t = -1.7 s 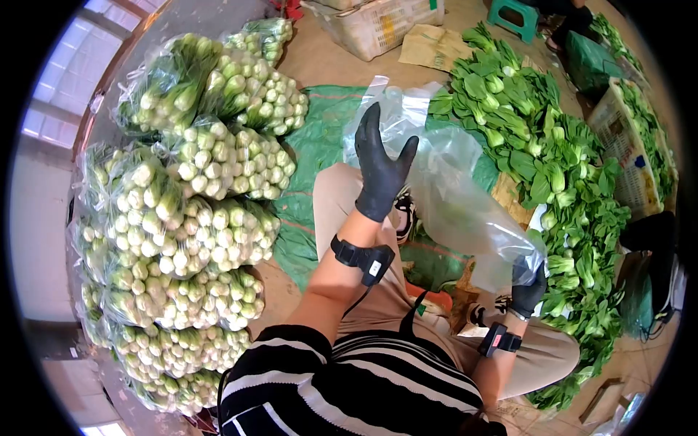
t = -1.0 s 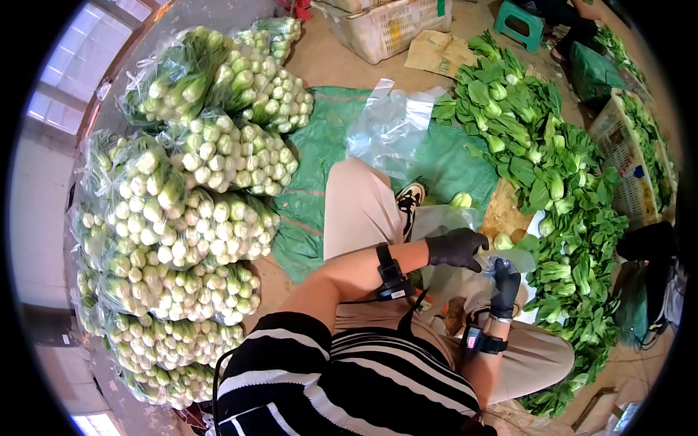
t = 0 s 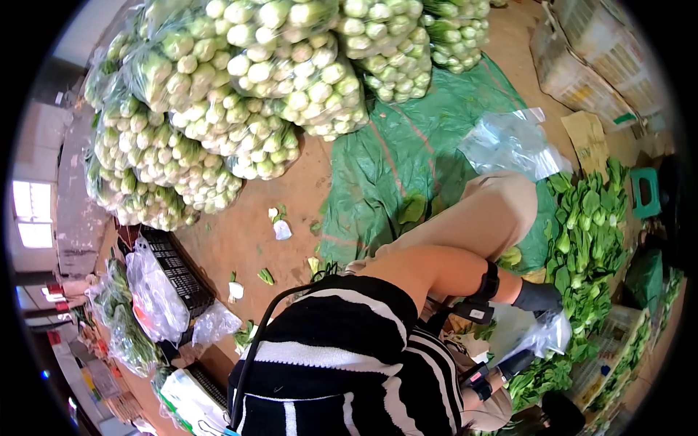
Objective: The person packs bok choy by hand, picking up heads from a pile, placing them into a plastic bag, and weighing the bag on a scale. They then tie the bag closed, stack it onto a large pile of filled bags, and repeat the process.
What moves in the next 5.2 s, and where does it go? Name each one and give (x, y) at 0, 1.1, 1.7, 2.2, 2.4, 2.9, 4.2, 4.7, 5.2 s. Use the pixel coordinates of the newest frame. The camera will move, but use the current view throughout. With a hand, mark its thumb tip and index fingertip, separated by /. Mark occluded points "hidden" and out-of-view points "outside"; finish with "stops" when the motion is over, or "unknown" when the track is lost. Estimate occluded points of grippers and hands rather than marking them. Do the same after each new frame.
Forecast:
clear plastic bag: (529, 332) (522, 316) (637, 373) (496, 311) (487, 339) (475, 321) (449, 291) stops
left hand: (554, 316)/(550, 316) (529, 367)/(541, 361) unknown
right hand: (531, 335)/(538, 330) (534, 358)/(553, 356) outside (518, 383)/(518, 379) (535, 404)/(537, 389) (506, 338)/(507, 334) (475, 324)/(481, 323) (467, 342)/(480, 347) (453, 327)/(459, 324)

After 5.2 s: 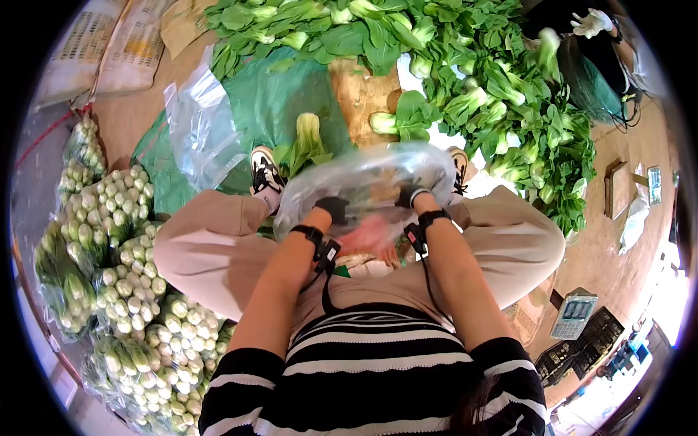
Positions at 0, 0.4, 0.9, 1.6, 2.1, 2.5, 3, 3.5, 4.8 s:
clear plastic bag: (366, 189) (366, 207) stops
bunch of bok choy: (308, 144) (308, 144) (303, 110) (336, 80) (336, 80) (314, 85) (298, 85) (310, 108) (266, 9)
left hand: (349, 221)/(348, 200) (307, 91)/(307, 87) (314, 113)/(293, 100) outside outside (283, 91)/(289, 90) (276, 94)/(277, 92) (297, 125)/(291, 113) (221, 64)/(203, 14)
right hand: (394, 202)/(396, 186) (391, 81)/(392, 77) (374, 107)/(385, 81) outside outside (360, 28)/(349, 10) (334, 64)/(325, 39) (318, 102)/(334, 75) (318, 9)/outside

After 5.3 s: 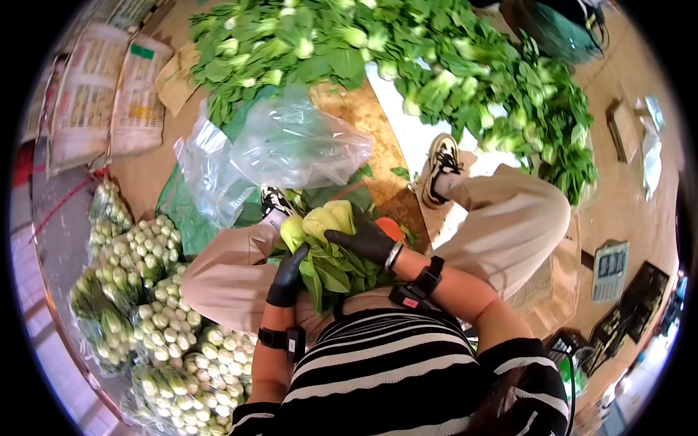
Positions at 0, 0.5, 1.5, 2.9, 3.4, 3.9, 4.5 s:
clear plastic bag: (300, 142) (300, 142) (300, 142) (349, 142) (357, 172) (352, 129) (352, 129)
bunch of bok choy: (330, 249) (310, 218) (386, 241) (401, 246) (406, 245) (403, 254) (329, 215)
left hand: (304, 240)/(309, 226) (289, 213)/(290, 191) (332, 236)/(344, 216) (364, 237)/(390, 212) (370, 229)/(394, 204) (376, 213)/(394, 200) (308, 201)/(315, 174)
right hand: (328, 228)/(338, 193) (319, 209)/(339, 162) (414, 288)/(420, 244) (375, 189)/(364, 192) (309, 132)/(309, 127) (460, 296)/(471, 274) (347, 191)/(374, 156)

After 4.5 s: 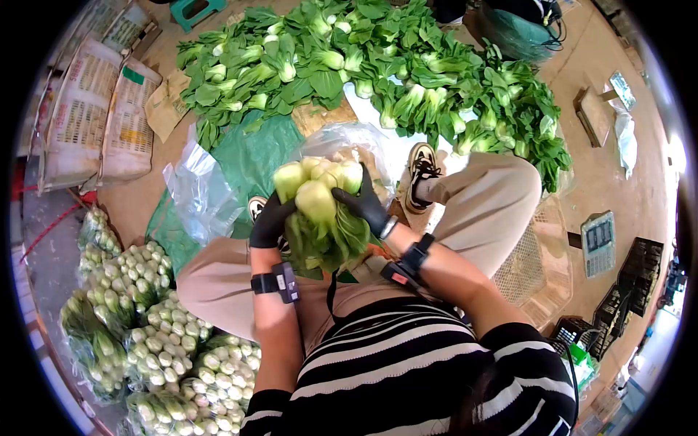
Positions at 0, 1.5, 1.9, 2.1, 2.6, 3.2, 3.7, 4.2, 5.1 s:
clear plastic bag: (344, 147) (344, 147) (299, 154) (310, 166) (303, 138) (329, 141) (348, 149) (316, 171) (316, 170)
bunch of bok choy: (322, 209) (335, 147) (325, 147) (328, 142) (324, 138) (339, 148) (361, 147) (339, 162) (335, 161)
left hand: (302, 197)/(306, 177) (332, 107)/(322, 91) (263, 165)/(257, 153) (280, 198)/(275, 187) (269, 160)/(273, 137) (334, 127)/(328, 101) (353, 128)/(348, 109) (286, 225)/(297, 218) (273, 210)/(278, 195)
right hand: (337, 190)/(358, 159) (352, 119)/(353, 126) (337, 117)/(345, 123) (335, 116)/(341, 123) (342, 124)/(352, 117) (381, 93)/(378, 97) (395, 100)/(404, 91) (315, 128)/(319, 128) (313, 140)/(307, 124)

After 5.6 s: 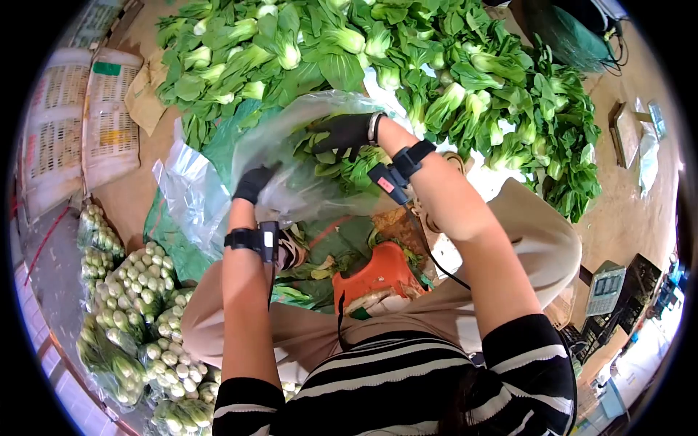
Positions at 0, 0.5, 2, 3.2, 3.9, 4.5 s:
bunch of bok choy: (347, 155) (344, 138) stops
bunch of bok choy: hidden hidden (451, 103) (427, 159) (421, 124) (481, 129)
left hand: (283, 160)/(268, 145) (409, 219)/(408, 210) (457, 107)/(456, 97) (419, 163)/(420, 152) (406, 129)/(415, 121) (420, 132)/(428, 93)
right hand: (315, 151)/(317, 138) (643, 178)/(633, 144) (470, 108)/(488, 99) (422, 119)/(406, 112) (458, 113)/(428, 99) (567, 137)/(509, 79)

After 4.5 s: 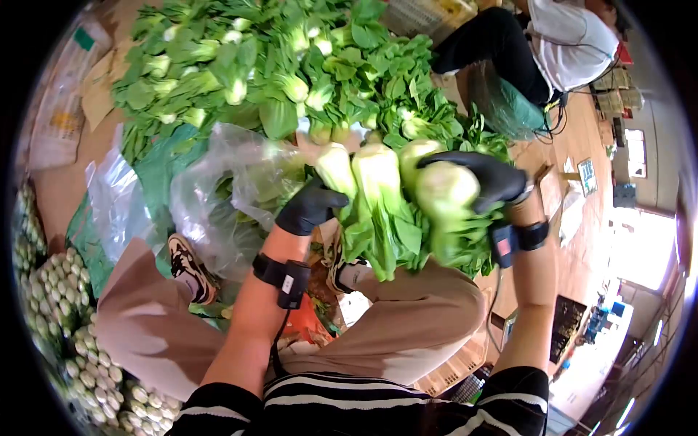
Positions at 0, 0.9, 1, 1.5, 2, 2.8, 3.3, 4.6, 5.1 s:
clear plastic bag: (231, 198) (231, 198) (231, 198) (231, 198) (230, 202) (262, 214) stops
bunch of bok choy: (393, 202) (255, 265) (227, 262) (206, 233) (216, 213) stops
left hand: (336, 197)/(351, 160) (225, 251)/(235, 245) (203, 258)/(212, 249) (204, 230)/(200, 243) (219, 223)/(205, 220) (243, 268)/(242, 256) (328, 239)/(317, 227) (316, 146)/(320, 142) (337, 148)/(327, 130)
right hand: (472, 215)/(428, 158) (225, 234)/(239, 227) (193, 238)/(210, 231) (196, 228)/(193, 216) (215, 184)/(210, 178) (322, 167)/(307, 153) (361, 156)/(364, 154) (340, 141)/(356, 137) (355, 164)/(356, 161)

